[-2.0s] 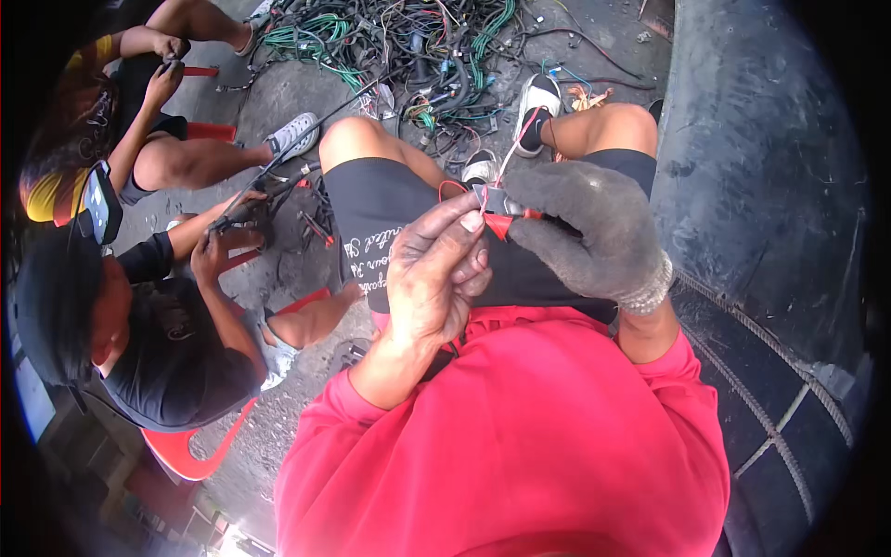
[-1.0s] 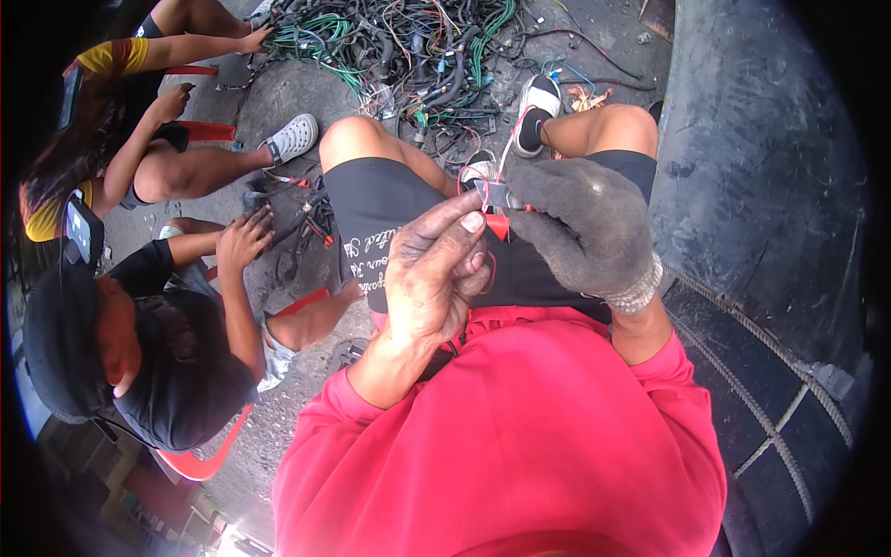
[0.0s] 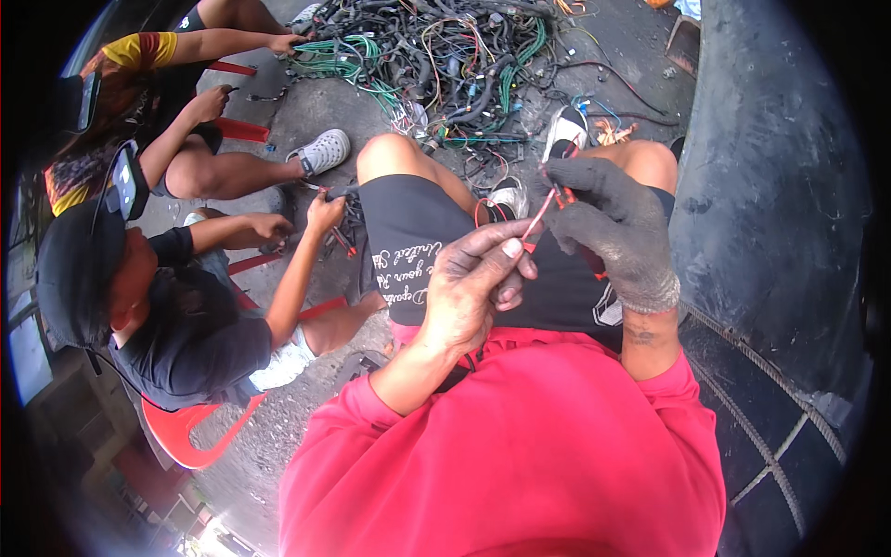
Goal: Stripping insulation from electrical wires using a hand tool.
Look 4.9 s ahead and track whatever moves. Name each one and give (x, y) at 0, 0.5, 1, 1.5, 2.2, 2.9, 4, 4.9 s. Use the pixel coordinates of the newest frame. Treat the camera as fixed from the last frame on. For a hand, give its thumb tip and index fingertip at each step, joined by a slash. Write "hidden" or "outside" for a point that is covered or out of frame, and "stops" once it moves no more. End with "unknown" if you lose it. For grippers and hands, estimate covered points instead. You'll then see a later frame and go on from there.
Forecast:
orange and black utility knife: (568, 199) (575, 173) (553, 250) (582, 221) (554, 251) (625, 178) (556, 243) (550, 254)
left hand: (513, 245)/(529, 225) (511, 243)/(528, 224) (504, 238)/(515, 213) (513, 253)/(524, 231) (508, 249)/(518, 222) (503, 258)/(513, 232) (498, 250)/(509, 220) (492, 247)/(508, 220)
right hand: (565, 213)/(551, 171) (575, 184)/(560, 151) (552, 266)/(549, 229) (575, 238)/(577, 207) (548, 264)/(548, 229) (604, 201)/(612, 171) (552, 258)/(549, 224) (549, 270)/(542, 231)

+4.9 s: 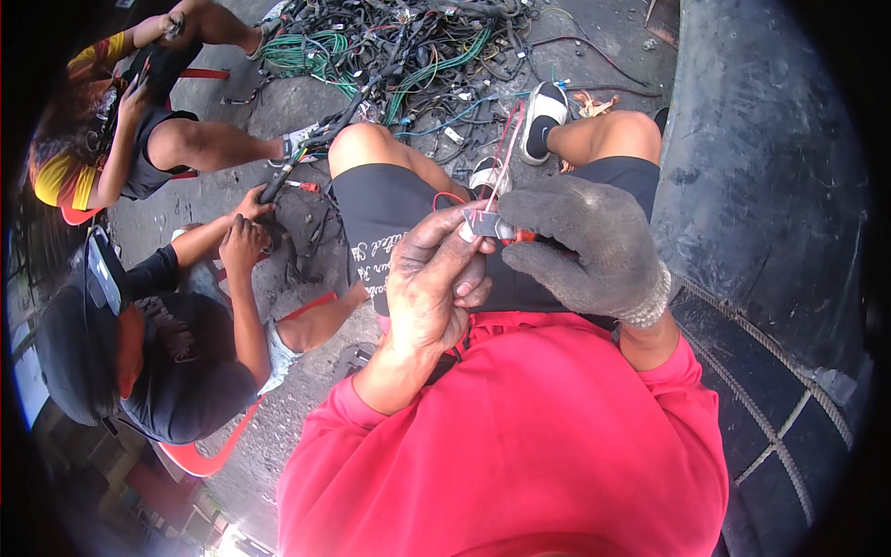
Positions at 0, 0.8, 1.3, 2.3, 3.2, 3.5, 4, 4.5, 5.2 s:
orange and black utility knife: (523, 234) (523, 228) (525, 222) (584, 173) (525, 218) (524, 205) (558, 203) (523, 218) (567, 181)
right hand: (524, 250)/(511, 211) (518, 247)/(519, 213) (519, 244)/(520, 203) (572, 191)/(580, 151) (522, 238)/(517, 190) (523, 220)/(523, 180) (554, 220)/(555, 178) (518, 239)/(518, 198) (568, 197)/(560, 151)

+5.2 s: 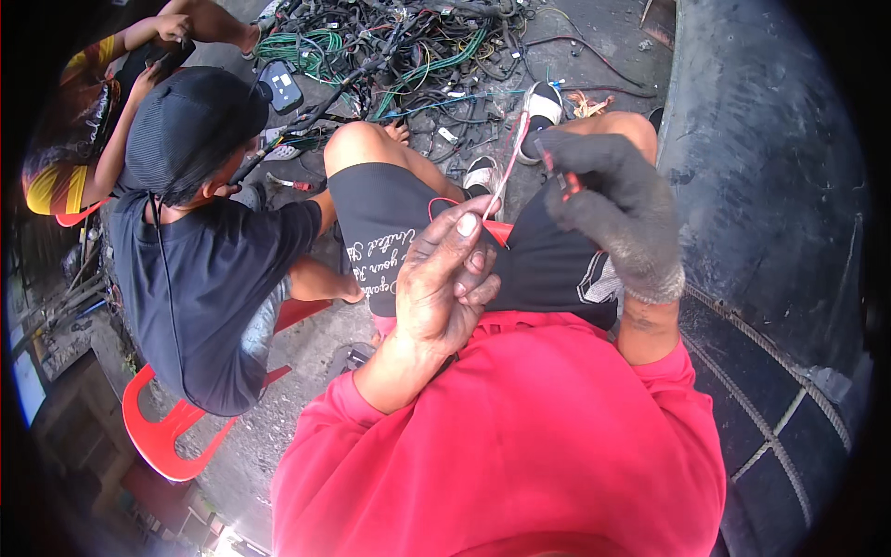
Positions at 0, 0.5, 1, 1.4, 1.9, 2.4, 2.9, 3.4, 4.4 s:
orange and black utility knife: (568, 182) (565, 167) (518, 157) (506, 211) (503, 213) (503, 209) (572, 165) (505, 213) (508, 211)
thin pink-red wire: (496, 195) (511, 197) (476, 190) (466, 186) (466, 188) (465, 185) (471, 199) (465, 189) (479, 192)
left hand: (457, 223)/(481, 200) (480, 236)/(502, 221) (455, 219)/(473, 204) (448, 221)/(459, 201) (450, 221)/(457, 195) (450, 224)/(453, 193) (452, 225)/(465, 194) (447, 217)/(456, 193) (457, 225)/(458, 205)
right hand: (569, 198)/(561, 152) (541, 149)/(546, 121) (507, 173)/(503, 140) (505, 223)/(500, 192) (498, 228)/(500, 202) (500, 220)/(497, 191) (562, 183)/(564, 156) (512, 237)/(519, 188) (513, 237)/(517, 202)

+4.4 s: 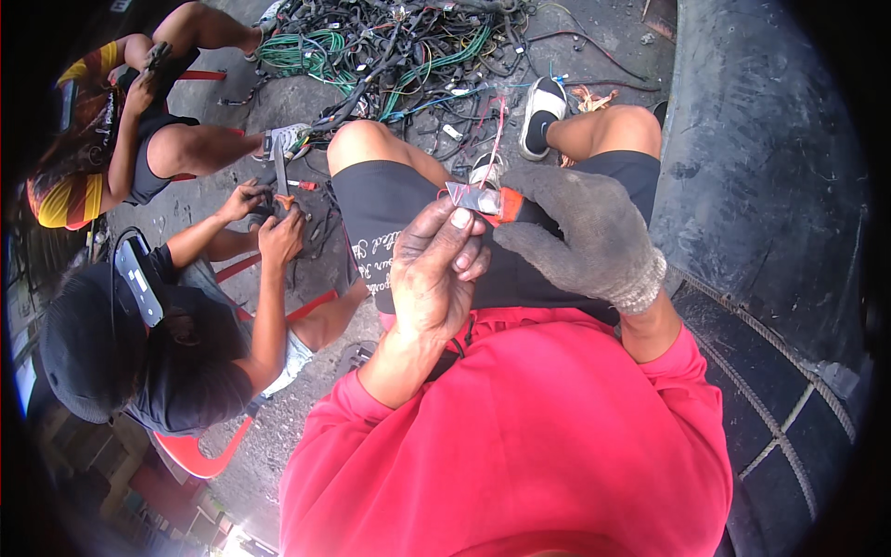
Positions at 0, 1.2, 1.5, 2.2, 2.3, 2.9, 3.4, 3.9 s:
orange and black utility knife: (510, 205) (505, 180) (580, 132) (513, 199) (513, 197) (518, 199) (517, 194) (558, 192)
left hand: (459, 220)/(460, 200) (448, 211)/(455, 181) (434, 215)/(458, 188) (450, 209)/(463, 184) (450, 212)/(464, 187) (454, 214)/(464, 188) (453, 218)/(469, 188) (451, 215)/(473, 190)
right hand: (514, 230)/(518, 195) (516, 195)/(524, 159) (579, 154)/(583, 122) (512, 223)/(506, 177) (512, 219)/(507, 173) (517, 224)/(509, 172) (531, 192)/(532, 148) (555, 204)/(551, 171)

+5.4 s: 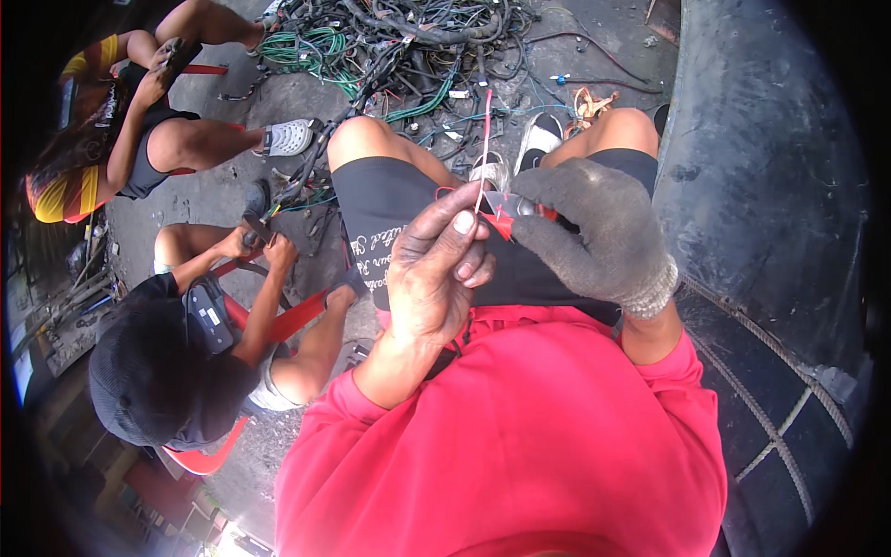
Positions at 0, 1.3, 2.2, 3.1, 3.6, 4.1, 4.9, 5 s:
orange and black utility knife: (543, 212) (549, 205) (608, 115) (565, 169) (516, 195) (510, 202) (519, 212) (514, 212)
thin pink-red wire: (480, 192) (489, 192) (491, 192) (513, 174) (479, 167) (479, 171) (492, 185) (490, 185)
left hand: (461, 223)/(472, 187) (466, 231)/(475, 189) (469, 233)/(483, 195) (484, 218)/(499, 205) (458, 199)/(471, 177) (459, 210)/(466, 180) (463, 218)/(482, 191) (463, 217)/(479, 191)
right hand: (531, 219)/(535, 194) (538, 214)/(537, 182) (608, 132)/(605, 113) (549, 109)/(533, 117) (500, 205)/(504, 181) (497, 206)/(498, 188) (520, 212)/(519, 187) (505, 224)/(505, 198)

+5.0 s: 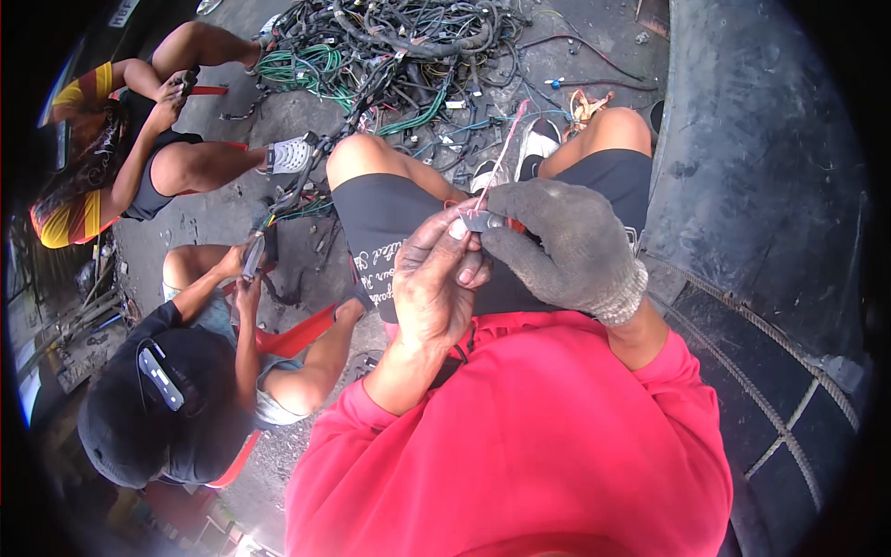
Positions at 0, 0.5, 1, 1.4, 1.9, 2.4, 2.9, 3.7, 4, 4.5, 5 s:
orange and black utility knife: (507, 221) (508, 219) (588, 141) (516, 223) (519, 223) (517, 207) (540, 214) (544, 191) (556, 196) (514, 231) (546, 190)
thin pink-red wire: (483, 196) (479, 194) (477, 199) (479, 199) (482, 199) (474, 189) (482, 201) (493, 212) (485, 203) (477, 206) (498, 222)
left hand: (458, 229)/(473, 202) (454, 232)/(465, 209) (446, 236)/(466, 210) (454, 230)/(470, 204) (458, 230)/(471, 204) (457, 232)/(468, 206) (458, 230)/(474, 207) (466, 247)/(482, 223) (458, 238)/(474, 218) (453, 234)/(464, 213) (462, 242)/(476, 229)
right hand: (499, 234)/(498, 208) (495, 226)/(499, 204) (575, 151)/(577, 131) (507, 234)/(507, 210) (506, 231)/(512, 213) (511, 200)/(510, 178) (532, 216)/(528, 194) (520, 205)/(520, 181) (540, 203)/(538, 182) (501, 246)/(501, 213) (517, 212)/(527, 189)

